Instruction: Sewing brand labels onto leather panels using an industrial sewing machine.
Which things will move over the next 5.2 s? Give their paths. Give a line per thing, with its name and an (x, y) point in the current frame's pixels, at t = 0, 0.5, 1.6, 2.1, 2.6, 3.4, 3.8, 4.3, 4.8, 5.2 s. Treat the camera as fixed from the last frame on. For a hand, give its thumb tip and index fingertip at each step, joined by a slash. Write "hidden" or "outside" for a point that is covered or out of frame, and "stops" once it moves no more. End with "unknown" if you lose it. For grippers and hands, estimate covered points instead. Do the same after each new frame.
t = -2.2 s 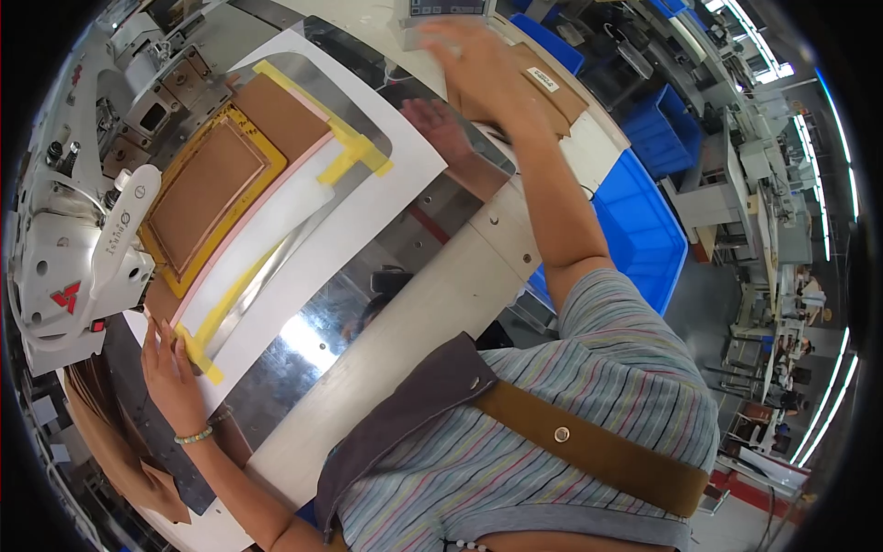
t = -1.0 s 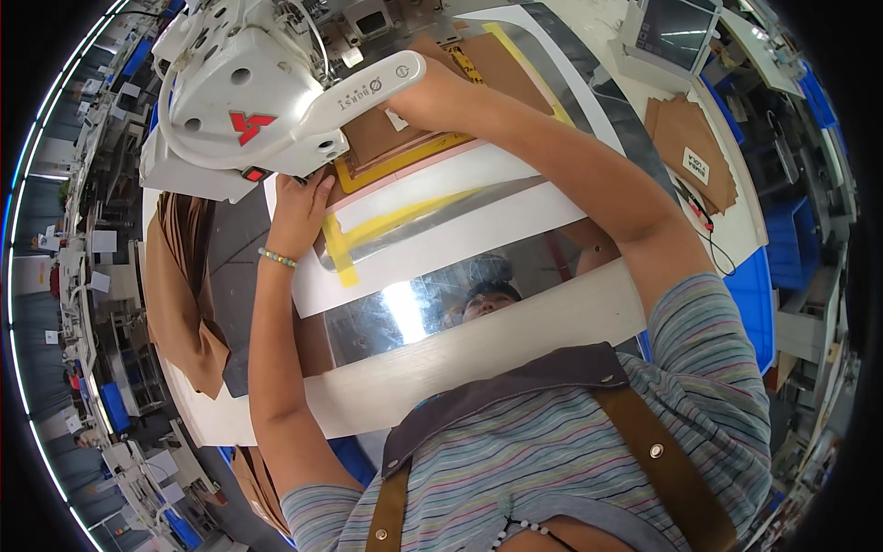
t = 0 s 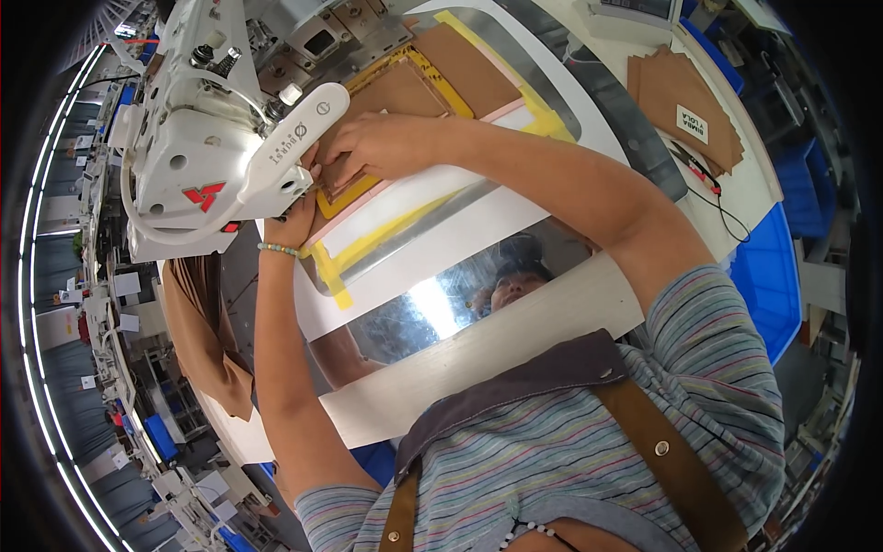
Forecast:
large brown leather panel: (400, 117) (400, 117) (398, 167) (404, 194) (406, 182) (398, 187) (374, 201) (351, 220) (318, 248) (304, 265)
small brown patch with white label: (362, 131) (391, 112) (383, 160) (403, 188) (409, 184) (406, 186) (385, 196) (357, 211) (325, 233) (308, 247)
left hand: (315, 171)/(317, 148) (292, 163)/(298, 150) (293, 202)/(290, 190) (307, 247)/(313, 230) (354, 233)/(356, 203) (377, 225)/(370, 193) (389, 219)/(384, 185) (384, 222)/(374, 190) (366, 222)/(353, 192) (348, 226)/(339, 196)
right hand: (365, 169)/(339, 195) (373, 160)/(354, 173) (356, 163)/(334, 174) (375, 186)/(353, 198) (477, 136)/(450, 122) (469, 139)/(440, 127) (452, 149)/(420, 139) (420, 168)/(401, 161) (393, 197)/(377, 185) (406, 216)/(385, 206)

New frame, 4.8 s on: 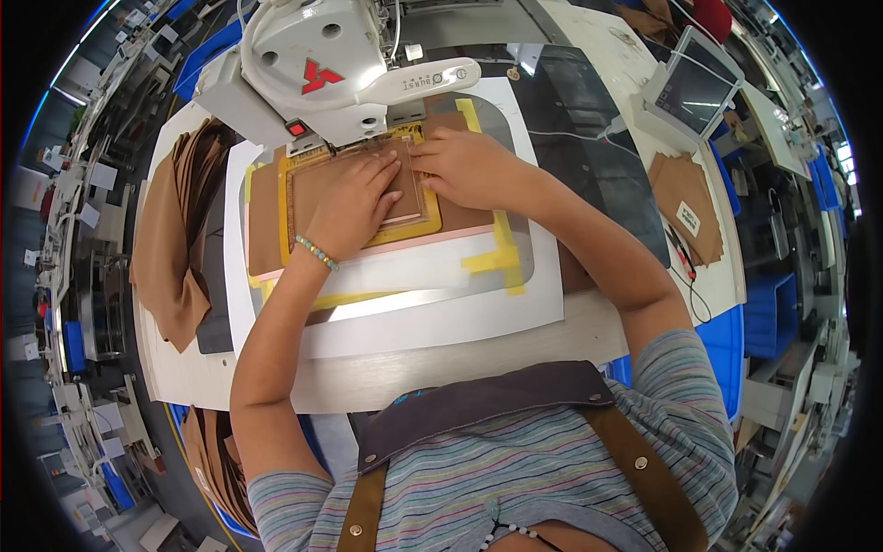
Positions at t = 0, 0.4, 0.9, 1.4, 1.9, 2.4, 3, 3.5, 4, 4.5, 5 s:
large brown leather panel: (356, 193) (340, 200) (339, 199) (339, 188) (343, 173) (341, 157) (349, 146) (343, 151) (395, 135) (398, 129) (149, 359)
small brown patch with white label: (353, 189) (330, 195) (328, 198) (328, 190) (327, 173) (325, 151) (332, 146) (332, 146) (332, 146) (401, 126) (153, 383)
left hand: (396, 195)/(395, 165) (376, 192)/(381, 162) (365, 245)/(376, 211) (366, 245)/(379, 205) (366, 224)/(377, 188) (366, 188)/(374, 157) (280, 161)/(280, 144) (251, 182)/(244, 161) (297, 166)/(286, 167) (293, 139)/(299, 137) (140, 459)/(141, 467)
right hand: (429, 183)/(419, 168) (441, 201)/(423, 186) (419, 235)/(395, 227) (417, 224)/(397, 216) (418, 277)/(398, 279) (456, 214)/(437, 203) (458, 202)/(445, 190) (384, 190)/(374, 179) (430, 215)/(411, 198) (414, 201)/(414, 185) (440, 186)/(444, 178)

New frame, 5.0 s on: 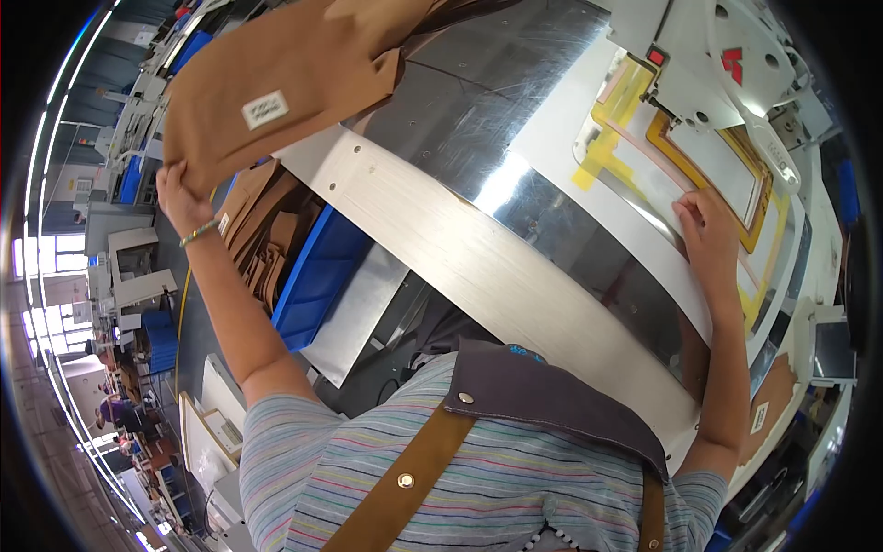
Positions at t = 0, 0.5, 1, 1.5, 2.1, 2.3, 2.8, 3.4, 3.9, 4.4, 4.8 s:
large brown leather panel: (283, 86) (234, 226) (252, 207) stops
small brown patch with white label: (265, 109) (220, 238) (228, 235) stops
large brown leather panel: (385, 17) (385, 17) (385, 17) (385, 17) (385, 17) (385, 17) (385, 17) (385, 17) (373, 11) (492, 40) (518, 90)
left hand: (183, 163)/(177, 171) (206, 296)/(200, 304) (511, 121)/(527, 94) (634, 180)/(644, 136) (633, 173)/(635, 134) unknown
right hand: (680, 208)/(686, 206) (704, 201)/(705, 203) (715, 167)/(710, 160) (675, 147)/(669, 142) (738, 220)/(737, 217) (740, 221)/(737, 221) (738, 164)/(732, 172) (748, 206)/(739, 188) (732, 205)/(726, 195) (667, 187)/(661, 162) (607, 170)/(602, 153)

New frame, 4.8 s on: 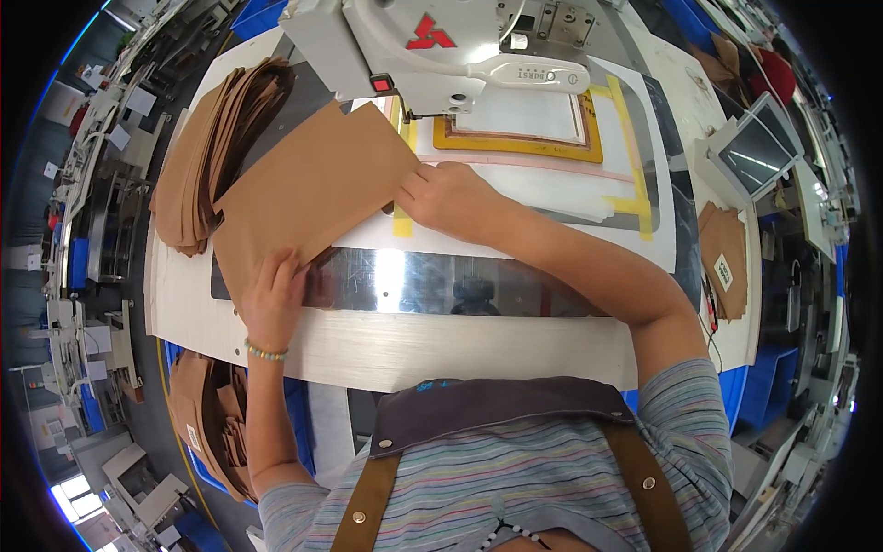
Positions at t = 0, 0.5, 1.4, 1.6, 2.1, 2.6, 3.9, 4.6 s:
large brown leather panel: (310, 190) (337, 161) (539, 123) (532, 119) (518, 115) (520, 117) stops
small brown patch with white label: (722, 270) (722, 270) (722, 270) (722, 270) (722, 270) (722, 270) (738, 238) (497, 115)
left hand: (298, 270)/(292, 261) (258, 257)/(262, 239) (381, 167)/(397, 137) (392, 178)/(403, 145) (396, 179)/(395, 142) (398, 180)/(397, 148) (365, 168)/(375, 137) (426, 128)/(438, 112)
right hand: (421, 199)/(406, 191) (452, 182)/(450, 179) (622, 189)/(632, 159) (614, 197)/(623, 165) (621, 198)/(623, 167) (623, 198)/(627, 170) (742, 234)/(742, 236) (499, 105)/(492, 101)

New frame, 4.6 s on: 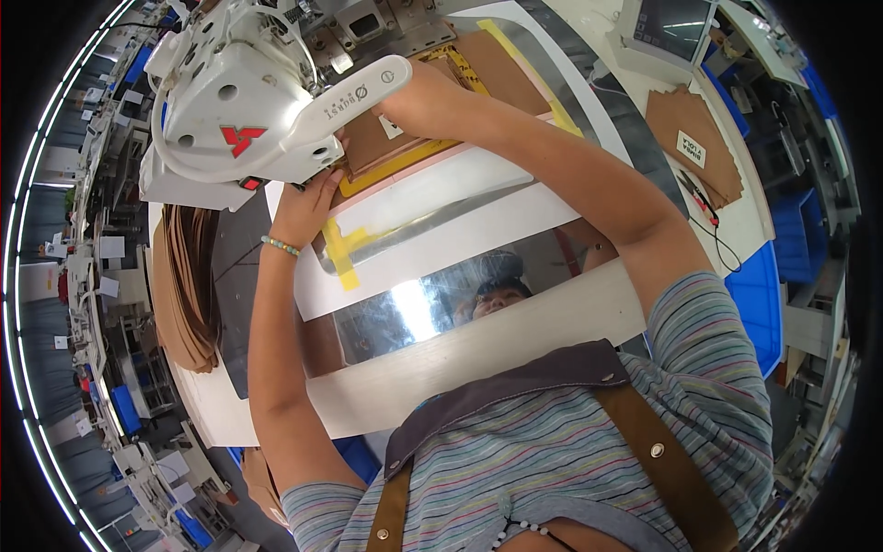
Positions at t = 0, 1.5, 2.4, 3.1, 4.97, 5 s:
large brown leather panel: (421, 117) (421, 117) (421, 135) (439, 168) (394, 189) (393, 190)
small brown patch with white label: (392, 126) (389, 121) (398, 137) (418, 175) (396, 190) (395, 190)
left hand: (336, 173)/(342, 152) (318, 169)/(322, 144) (315, 172)/(311, 153) (324, 223)/(326, 202) (401, 211)/(405, 177) (402, 211)/(405, 177)
right hand: (391, 115)/(383, 114) (376, 158)/(360, 167) (374, 139)/(352, 141) (395, 173)/(369, 176) (461, 157)/(446, 144) (460, 158)/(445, 146)

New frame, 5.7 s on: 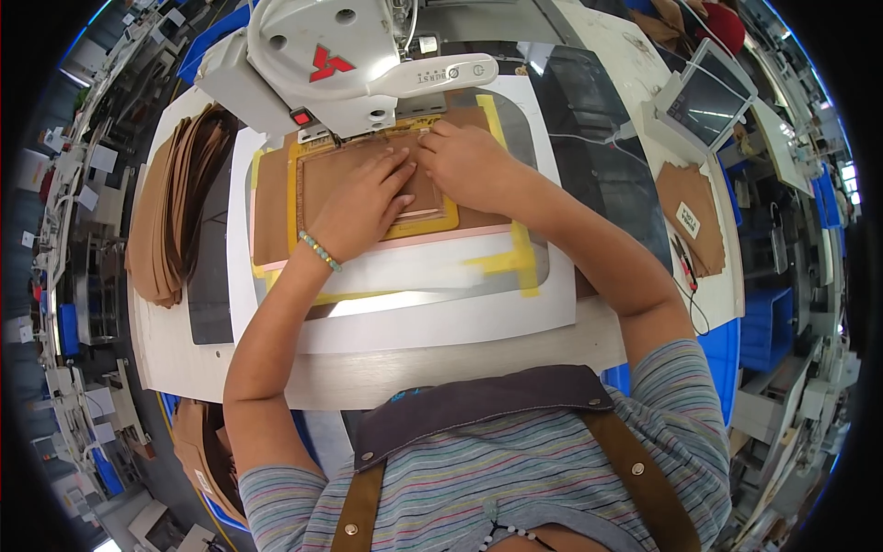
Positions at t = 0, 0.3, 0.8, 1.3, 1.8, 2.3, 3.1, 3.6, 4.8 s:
large brown leather panel: (375, 186) (350, 192) (339, 195) (341, 197) (339, 186) (342, 169) (348, 140) (349, 139) (370, 134)
small brown patch with white label: (370, 184) (343, 190) (334, 195) (330, 196) (327, 185) (327, 160) (334, 137) (331, 143) (356, 143)
left hand: (406, 199)/(410, 167) (389, 196)/(398, 161) (349, 207)/(357, 179) (366, 245)/(382, 205) unknown
right hand: (433, 175)/(427, 160) (415, 181)/(402, 158) (427, 219)/(403, 200) (423, 238)/(400, 223) (412, 237)/(395, 213) (448, 149)/(445, 142) (451, 148)/(448, 141) (431, 215)/(409, 196) (472, 198)/(465, 185)

